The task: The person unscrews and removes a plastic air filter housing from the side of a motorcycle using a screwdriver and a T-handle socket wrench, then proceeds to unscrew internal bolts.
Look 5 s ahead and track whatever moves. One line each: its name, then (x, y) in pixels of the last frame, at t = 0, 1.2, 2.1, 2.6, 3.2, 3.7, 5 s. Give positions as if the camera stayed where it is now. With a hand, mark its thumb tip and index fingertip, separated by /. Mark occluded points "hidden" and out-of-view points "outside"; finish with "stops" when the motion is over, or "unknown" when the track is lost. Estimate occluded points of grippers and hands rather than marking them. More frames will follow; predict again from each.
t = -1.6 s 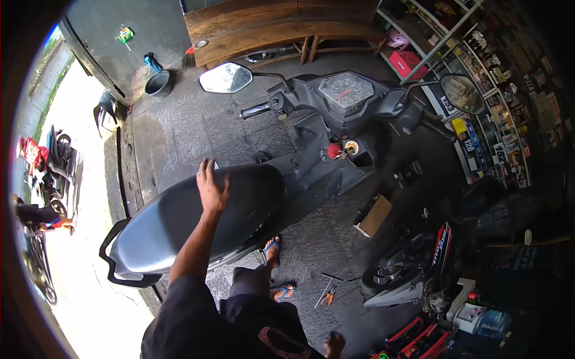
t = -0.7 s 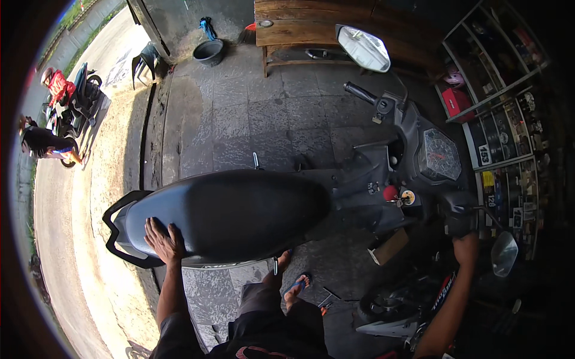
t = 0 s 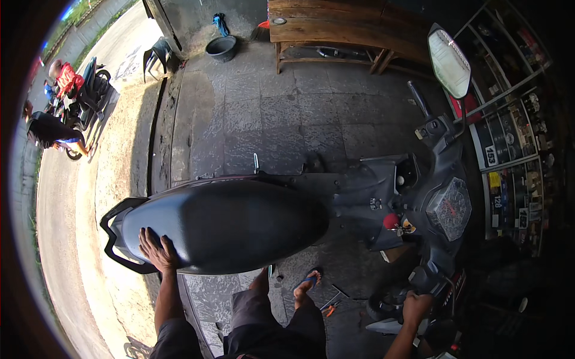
dark gray scooter: (314, 211) (214, 223) (207, 210) (210, 206) (165, 247) stops
right hand: (411, 292)/(411, 297) (368, 309)/(385, 297) (281, 296)/(298, 289) (269, 279)/(283, 260) (351, 329)/(355, 324) (336, 349)/(337, 347) (372, 304)/(369, 303)

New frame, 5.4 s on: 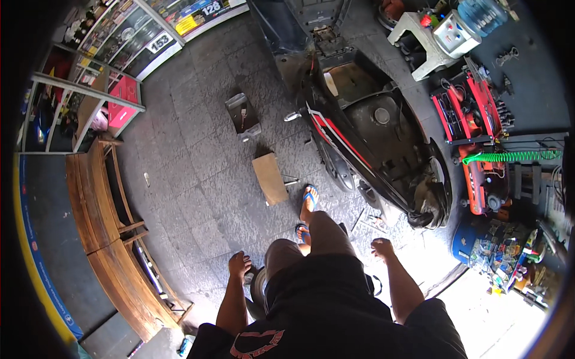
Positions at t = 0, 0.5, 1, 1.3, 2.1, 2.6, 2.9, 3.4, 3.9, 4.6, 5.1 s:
left hand: (242, 249)/(245, 250) (244, 221)/(243, 225) (381, 198)/(373, 190) (441, 208)/(424, 184) (429, 222)/(431, 198) (427, 223)/(431, 197) (430, 213)/(421, 203) (436, 201)/(418, 208) (444, 202)/(435, 196) (442, 207)/(431, 201) (432, 220)/(436, 196)
right hand: (371, 240)/(371, 239) (350, 280)/(351, 279) (378, 273)/(373, 276) (382, 229)/(379, 232) (371, 264)/(367, 266) (347, 287)/(343, 288) (399, 272)/(397, 272) (426, 198)/(425, 198) (425, 253)/(422, 254) (371, 276)/(370, 275) (341, 268)/(336, 269)

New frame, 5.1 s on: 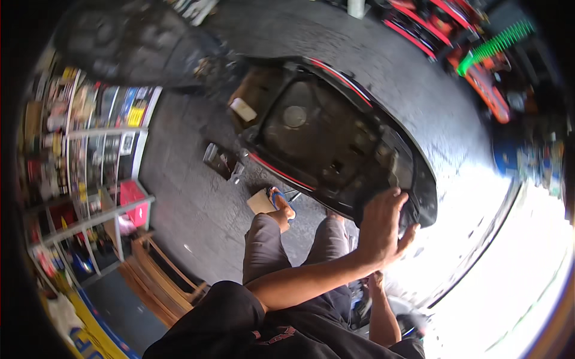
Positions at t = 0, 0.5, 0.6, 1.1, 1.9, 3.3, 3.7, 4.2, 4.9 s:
steel T-handle socket wrench: (399, 196) (399, 196) (399, 196) (397, 199) (367, 196) (347, 204) stops
steel T-handle socket wrench: hidden hidden hidden (334, 173) (328, 159) hidden (295, 178) (323, 167) (313, 180)
orange-handled pliers: (404, 187) (404, 187) (404, 187) (404, 187) (363, 192) (337, 196) stops
black block: (305, 291) (305, 291) (305, 291) (305, 291) (305, 291) (305, 291) (305, 291) (307, 290) (316, 282)
left hand: (414, 221)/(404, 190) (309, 240)/(314, 237) (292, 219)/(295, 212) (321, 191)/(322, 182) (327, 161)/(328, 159) (326, 187)/(324, 183) (326, 186)/(324, 181) (306, 175)/(303, 171) (305, 187)/(300, 182)
right hand: (369, 265)/(366, 267) (311, 277)/(308, 276) (313, 263)/(310, 262) (386, 192)/(391, 197) (357, 195)/(359, 194) (320, 231)/(323, 229) (317, 233)/(319, 231) (310, 283)/(298, 285) (319, 272)/(310, 286)

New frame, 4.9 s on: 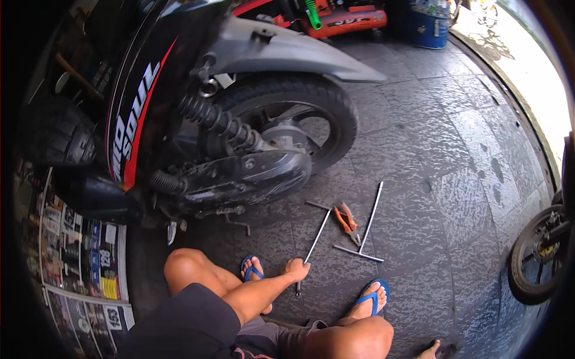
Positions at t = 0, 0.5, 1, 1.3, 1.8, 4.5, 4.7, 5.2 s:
steel T-handle socket wrench: (313, 247) (319, 249) (317, 250) (323, 252) (335, 261) (309, 274) stops
black block: (444, 351) (404, 229) (394, 195) stops
thin T-handle screwdriver: hidden hidden hidden hidden hidden hidden (270, 257) (192, 224)
left hand: (309, 262)/(302, 263) (319, 261)/(313, 264) (312, 261)/(309, 268) (311, 267)/(305, 272) (319, 288)/(312, 281) (291, 279)/(292, 277) (264, 257)/(263, 250) (184, 204)/(185, 196)
right hand: (437, 338)/outside (390, 250)/(422, 233) (366, 208)/(382, 193) (337, 218)/(351, 204) (350, 224)/(364, 232) (298, 273)/(296, 264) (268, 262)/(271, 259) (183, 214)/(182, 218)

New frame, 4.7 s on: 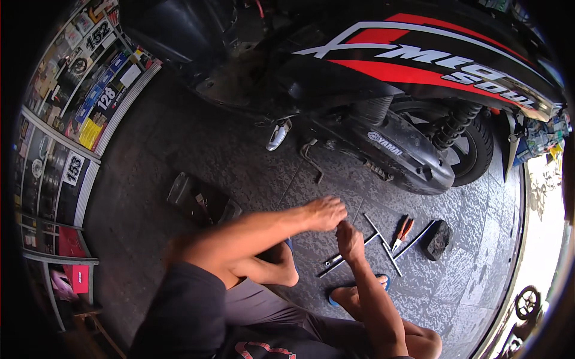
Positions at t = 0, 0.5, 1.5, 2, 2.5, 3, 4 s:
thin T-handle screwdriver: (343, 223) (336, 154) (359, 137) (336, 160) (357, 147) (384, 156) (330, 118)
left hand: (337, 219)/(340, 212) (334, 124)/(337, 117) (340, 128)/(340, 119) (339, 134)/(338, 127) (335, 130)/(336, 126) (341, 133)/(339, 128) (324, 128)/(320, 123)
right hand: (339, 226)/(339, 224) (342, 139)/(329, 140) (363, 136)/(358, 142) (340, 141)/(331, 144) (354, 138)/(350, 148) (382, 146)/(381, 145) (356, 119)/(365, 106)

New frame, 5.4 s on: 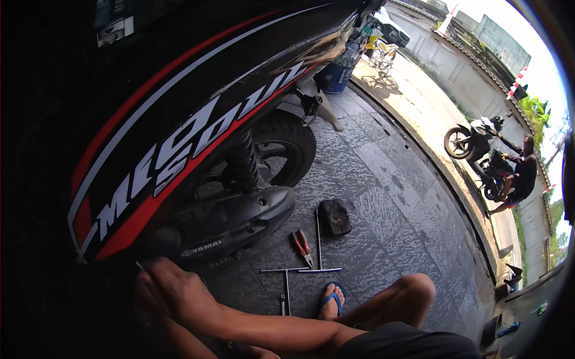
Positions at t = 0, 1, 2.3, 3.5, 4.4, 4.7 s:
thin T-handle screwdriver: (141, 268) (189, 238) (204, 291) (173, 278) (292, 287) (280, 304)
left hand: (160, 265)/(152, 264) (170, 263)/(161, 252) (162, 263)/(158, 256) (166, 263)/(161, 257) (146, 260)/(143, 257) (145, 260)/(144, 258)
right hand: (146, 278)/(147, 264) (177, 251)/(169, 239) (185, 271)/(185, 271) (162, 264)/(169, 262) (292, 282)/(300, 284) (283, 288)/(290, 287)

